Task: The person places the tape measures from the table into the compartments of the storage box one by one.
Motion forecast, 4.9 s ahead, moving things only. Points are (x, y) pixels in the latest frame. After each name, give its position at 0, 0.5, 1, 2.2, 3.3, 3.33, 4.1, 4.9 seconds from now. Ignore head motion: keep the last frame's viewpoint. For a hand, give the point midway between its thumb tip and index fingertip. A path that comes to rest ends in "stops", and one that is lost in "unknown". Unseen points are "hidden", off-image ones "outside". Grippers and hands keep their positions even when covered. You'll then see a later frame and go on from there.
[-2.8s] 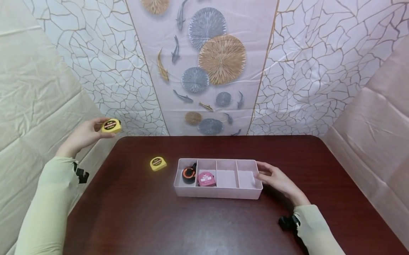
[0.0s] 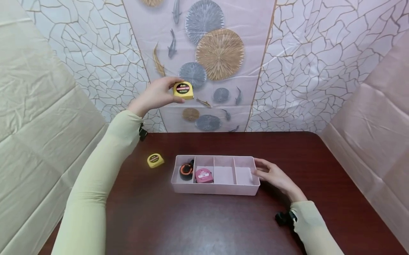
yellow tape measure: (183, 90) (202, 83) (222, 78) (231, 96) (230, 112) (231, 113) (229, 124) (229, 138)
left hand: (189, 91) (207, 85) (226, 81) (236, 98) (236, 114) (236, 115) (234, 125) (234, 139)

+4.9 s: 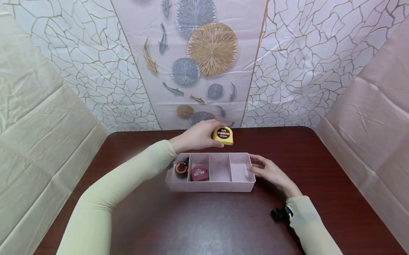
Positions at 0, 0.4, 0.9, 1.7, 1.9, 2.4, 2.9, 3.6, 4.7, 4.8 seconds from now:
yellow tape measure: (224, 135) (224, 140) (223, 146) (222, 158) (222, 160) (221, 163) (219, 165) (221, 167) stops
left hand: (229, 136) (229, 140) (228, 147) (227, 159) (227, 161) (226, 164) (224, 164) (226, 166) stops

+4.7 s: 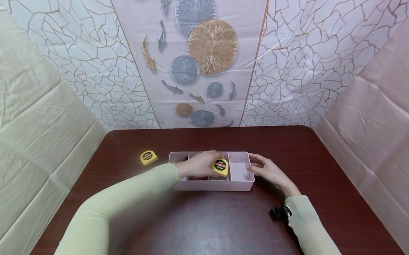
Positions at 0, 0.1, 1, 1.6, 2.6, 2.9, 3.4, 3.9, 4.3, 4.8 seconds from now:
left hand: (226, 166) (226, 166) (226, 166) (225, 162) (211, 152) (208, 149) (202, 147) (201, 147) (200, 146) (196, 142)

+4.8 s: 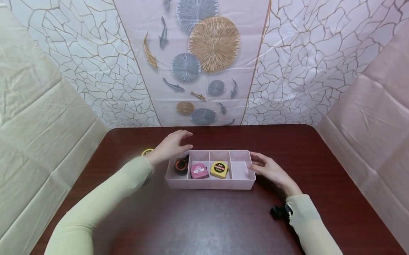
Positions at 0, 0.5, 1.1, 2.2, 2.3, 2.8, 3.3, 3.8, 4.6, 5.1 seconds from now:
left hand: (197, 140) (193, 138) (185, 138) (169, 135) (168, 136) (164, 138) (161, 142) (159, 145) (160, 149) (160, 152)

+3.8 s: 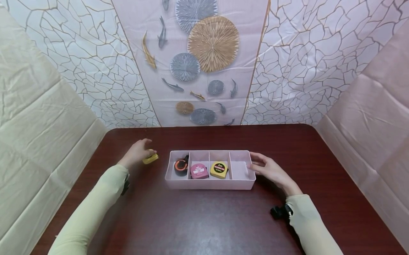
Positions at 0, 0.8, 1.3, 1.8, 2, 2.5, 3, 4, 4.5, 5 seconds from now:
yellow tape measure: (151, 158) (152, 156) (152, 155) (151, 155) (150, 155) (149, 155) (148, 155) (139, 139) (132, 130) (120, 124)
left hand: (158, 146) (160, 149) (160, 153) (158, 154) (157, 154) (154, 156) (153, 154) (146, 138) (143, 131) (134, 125)

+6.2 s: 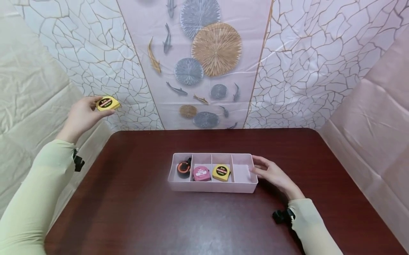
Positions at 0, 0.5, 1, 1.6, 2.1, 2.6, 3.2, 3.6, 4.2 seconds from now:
yellow tape measure: (108, 104) (123, 97) (144, 94) (159, 93) (171, 91) (183, 92) (196, 92) (209, 89) (227, 85)
left hand: (117, 103) (131, 97) (150, 95) (165, 93) (177, 91) (189, 93) (202, 93) (214, 90) (232, 87)

